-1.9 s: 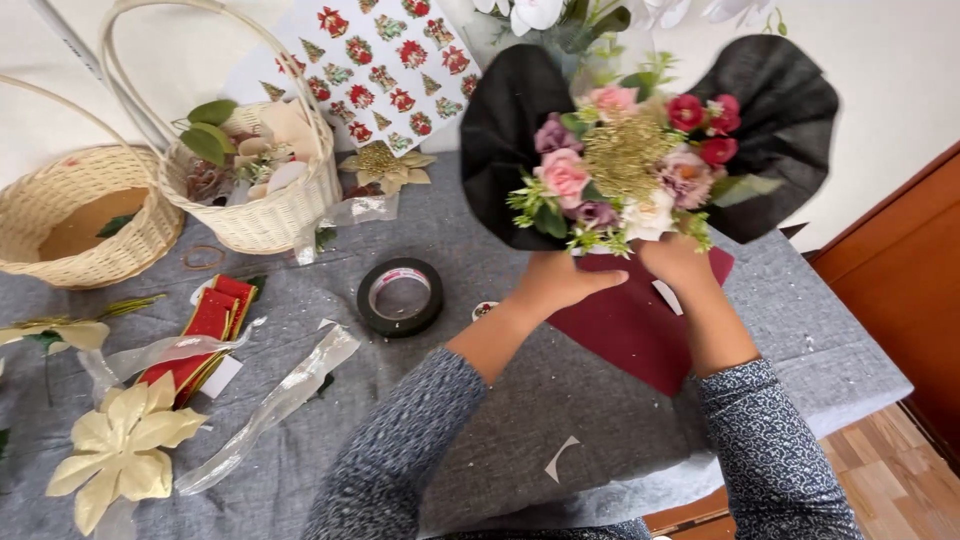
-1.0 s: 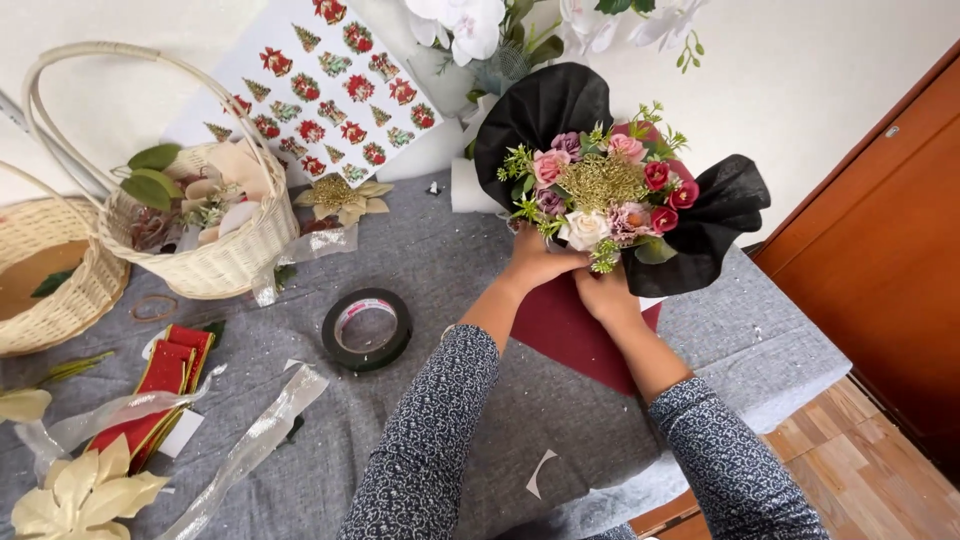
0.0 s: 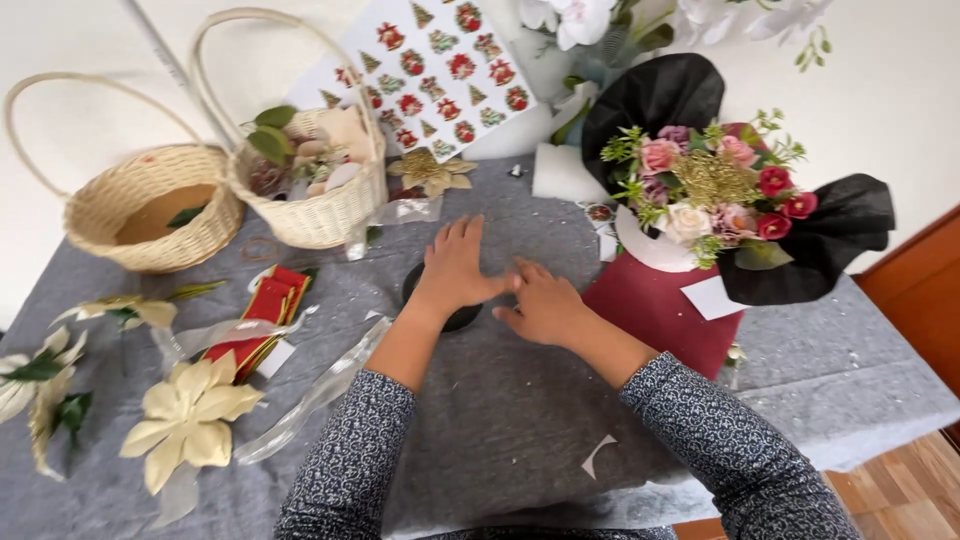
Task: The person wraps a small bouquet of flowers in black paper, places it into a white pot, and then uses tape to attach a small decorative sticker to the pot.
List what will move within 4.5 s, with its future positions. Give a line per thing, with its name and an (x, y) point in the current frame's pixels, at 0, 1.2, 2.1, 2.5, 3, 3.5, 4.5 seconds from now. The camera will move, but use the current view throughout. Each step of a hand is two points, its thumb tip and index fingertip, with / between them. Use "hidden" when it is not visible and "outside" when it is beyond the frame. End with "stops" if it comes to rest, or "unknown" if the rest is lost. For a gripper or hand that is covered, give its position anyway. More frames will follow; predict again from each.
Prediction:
roll of black tape: (441, 300) (353, 225) (465, 266) (457, 268) (460, 268) (458, 268) (468, 281)
small round Christmas sticker: (517, 315) (517, 315) (501, 272) (489, 283) stops
left hand: (515, 282)/(476, 219) (296, 234)/(355, 199) (489, 298)/(449, 222) (481, 281)/(442, 225) (488, 285)/(446, 223) (484, 279)/(450, 229) (478, 283)/(473, 245)
right hand: (504, 310)/(516, 274) (510, 307)/(495, 290) (515, 265)/(503, 249) (505, 280)/(508, 269) (561, 251)/(602, 248) (557, 248)/(600, 239) (538, 277)/(527, 268)

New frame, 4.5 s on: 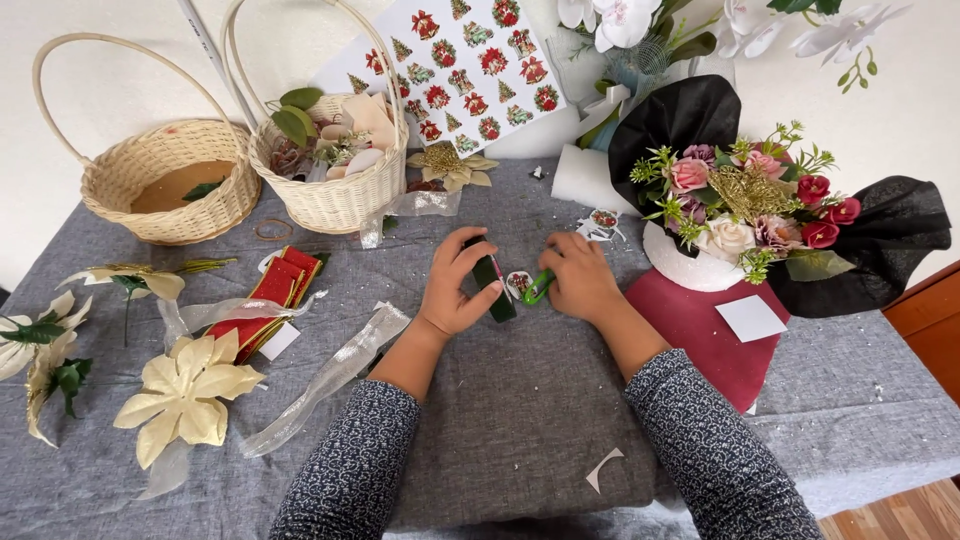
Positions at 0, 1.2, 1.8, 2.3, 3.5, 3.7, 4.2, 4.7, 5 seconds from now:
roll of black tape: (490, 280) (497, 273) (501, 279) (510, 279) (501, 279) (499, 278) (496, 279) (488, 291) (488, 295)
green thread snips: (538, 285) (531, 254) (554, 244) (566, 278) (547, 288) (543, 286) (543, 288) (540, 284) (555, 271)
left hand: (502, 282)/(498, 243) (518, 284)/(500, 236) (522, 296)/(496, 240) (536, 313)/(509, 234) (514, 315)/(509, 248) (516, 315)/(506, 248) (519, 303)/(500, 247) (516, 305)/(495, 256) (518, 294)/(501, 263)
right hand: (558, 282)/(547, 272) (556, 262)/(548, 253) (545, 249)/(548, 237) (533, 267)/(536, 247) (515, 298)/(515, 261) (514, 292)/(512, 261) (520, 287)/(516, 269) (525, 283)/(527, 279) (539, 258)/(534, 269)

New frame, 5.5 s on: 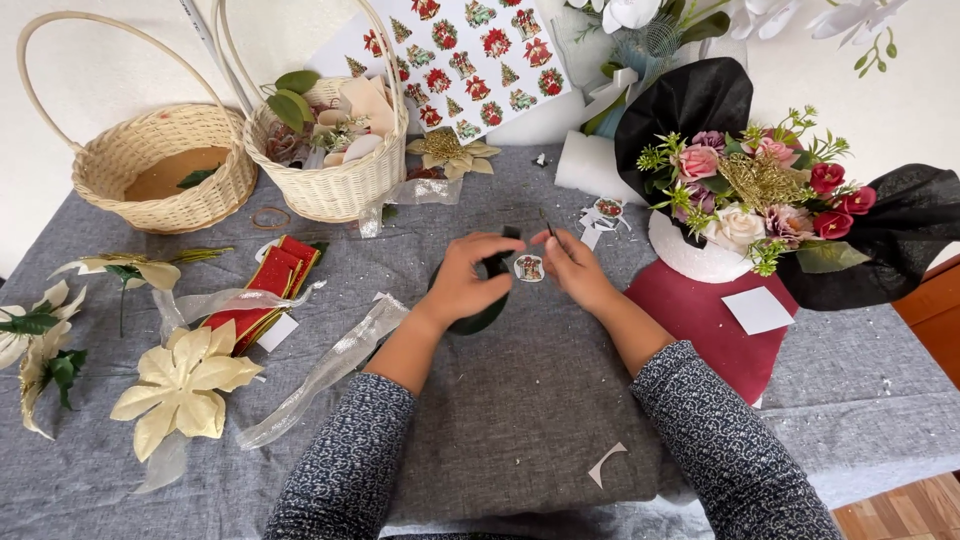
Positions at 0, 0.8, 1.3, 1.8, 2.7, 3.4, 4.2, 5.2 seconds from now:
roll of black tape: (477, 293) (472, 290) (463, 299) (466, 302) stops
green thread snips: (558, 241) (540, 245) (547, 269) (530, 264) stops
small piece of black tape: (511, 233) (493, 211) (504, 223) (511, 227) (514, 229) (513, 228) (508, 220) (511, 219)
left hand: (506, 277)/(526, 247) (495, 266)/(505, 218) (486, 268)/(513, 229) (495, 273)/(522, 234) (494, 280)/(524, 241) (496, 282)/(526, 239) (485, 277)/(518, 228) (492, 282)/(519, 225)
right hand: (549, 239)/(536, 247) (534, 253)/(526, 234) (542, 257)/(527, 256) (529, 269)/(519, 263) (525, 266)/(517, 260) (526, 266)/(517, 260) (526, 266)/(517, 269) (524, 266)/(518, 259)

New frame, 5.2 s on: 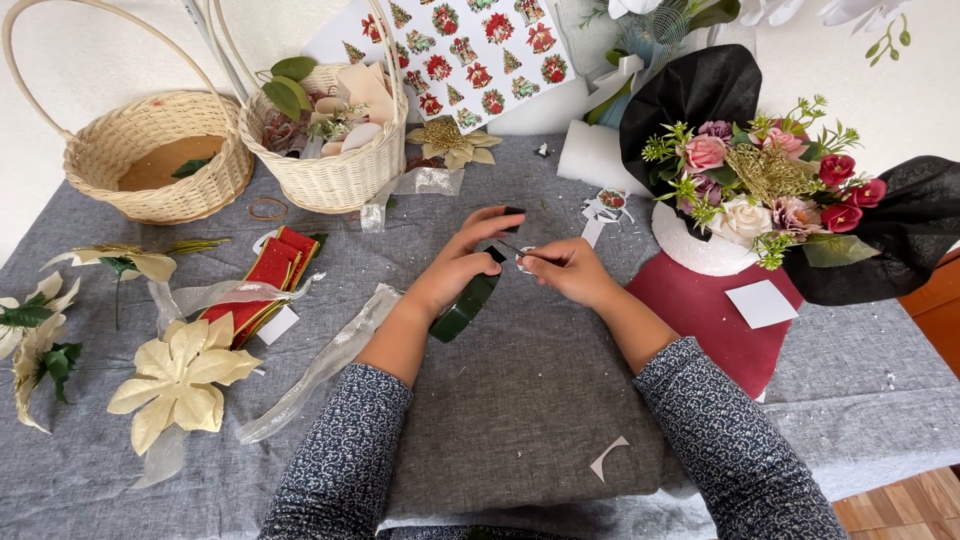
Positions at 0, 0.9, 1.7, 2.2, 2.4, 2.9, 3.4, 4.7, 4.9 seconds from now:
roll of black tape: (465, 301) (433, 291) stops
small round Christmas sticker: (526, 261) (527, 257) (519, 255) (516, 260) (516, 261) (516, 249) (507, 271) (507, 246) (509, 247)
green thread snips: (537, 256) hidden hidden hidden hidden hidden (605, 250) stops
small piece of black tape: (513, 210) hidden (504, 237) (511, 243) (505, 210) (490, 194) (519, 226) (544, 226) (540, 228)
left hand: (494, 274)/(522, 216) (522, 268)/(503, 276) (511, 250)/(508, 251) (511, 254)/(515, 254) (506, 253)/(511, 233) (529, 273)/(496, 196) (504, 266)/(525, 229) (498, 249)/(499, 221) (497, 249)/(501, 223)
right hand: (526, 257)/(520, 250) (532, 270)/(533, 247) (531, 258)/(523, 257) (531, 261)/(522, 260) (532, 262)/(524, 263) (532, 256)/(524, 251) (531, 253)/(532, 227) (551, 229)/(552, 217) (541, 231)/(547, 223)

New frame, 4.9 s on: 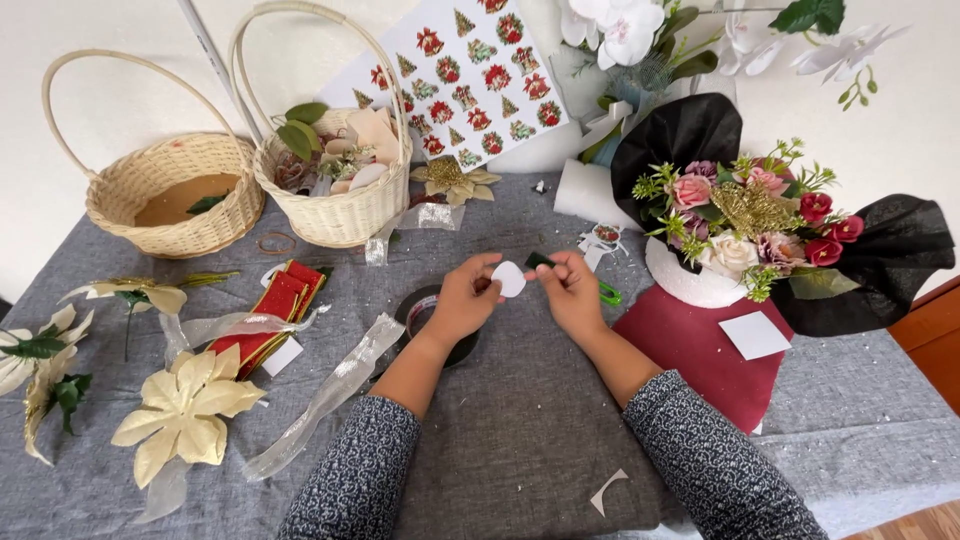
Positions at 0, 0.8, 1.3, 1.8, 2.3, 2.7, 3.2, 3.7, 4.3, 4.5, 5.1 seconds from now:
green thread snips: (605, 291) (605, 291) (605, 291) (605, 291) (605, 291) (605, 291) (605, 291) (605, 291) (605, 291) (567, 270) (551, 270)
small piece of black tape: (538, 261) (513, 283) (514, 285) (514, 288) (513, 286) (509, 281) (516, 296) (514, 281) (516, 279) (506, 277) (501, 272)
left hand: (498, 281)/(501, 257) (502, 283)/(509, 264) (510, 284)/(509, 268) (513, 284)/(515, 273) (511, 283)/(518, 271) (509, 284)/(514, 269) (512, 297)/(503, 272) (510, 286)/(504, 266) (510, 285)/(514, 273) (497, 277)/(507, 268) (499, 283)/(500, 264)
right hand: (540, 264)/(545, 256) (516, 287)/(518, 285) (512, 294)/(515, 289) (510, 295)/(511, 284) (515, 294)/(518, 258) (518, 286)/(519, 267) (521, 276)/(524, 295) (542, 261)/(537, 294) (528, 274)/(537, 274) (562, 283)/(584, 268) (565, 276)/(574, 279)

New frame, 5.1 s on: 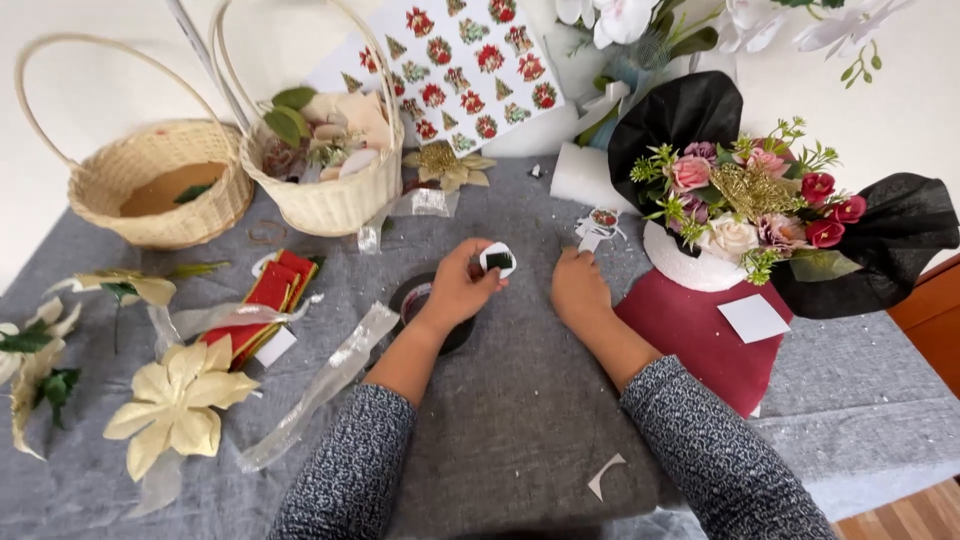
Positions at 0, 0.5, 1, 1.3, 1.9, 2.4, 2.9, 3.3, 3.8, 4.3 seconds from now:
green thread snips: (548, 260) (529, 262) (528, 262) (531, 264) (534, 258) (537, 269) hidden hidden hidden hidden
left hand: (497, 272)/(497, 253) (497, 267)/(502, 256) (494, 264)/(502, 254) (499, 266)/(505, 256) (501, 266)/(506, 258) (495, 264)/(502, 261) (503, 273)/(504, 275) (505, 274)/(517, 271) (503, 271)/(513, 273) (502, 271)/(510, 277)
right hand: (563, 264)/(573, 266) (528, 259)/(521, 255) (527, 259)/(519, 266) (528, 261)/(519, 265) (533, 255)/(525, 262) (539, 269)/(529, 245) (511, 281)/(505, 265) stops

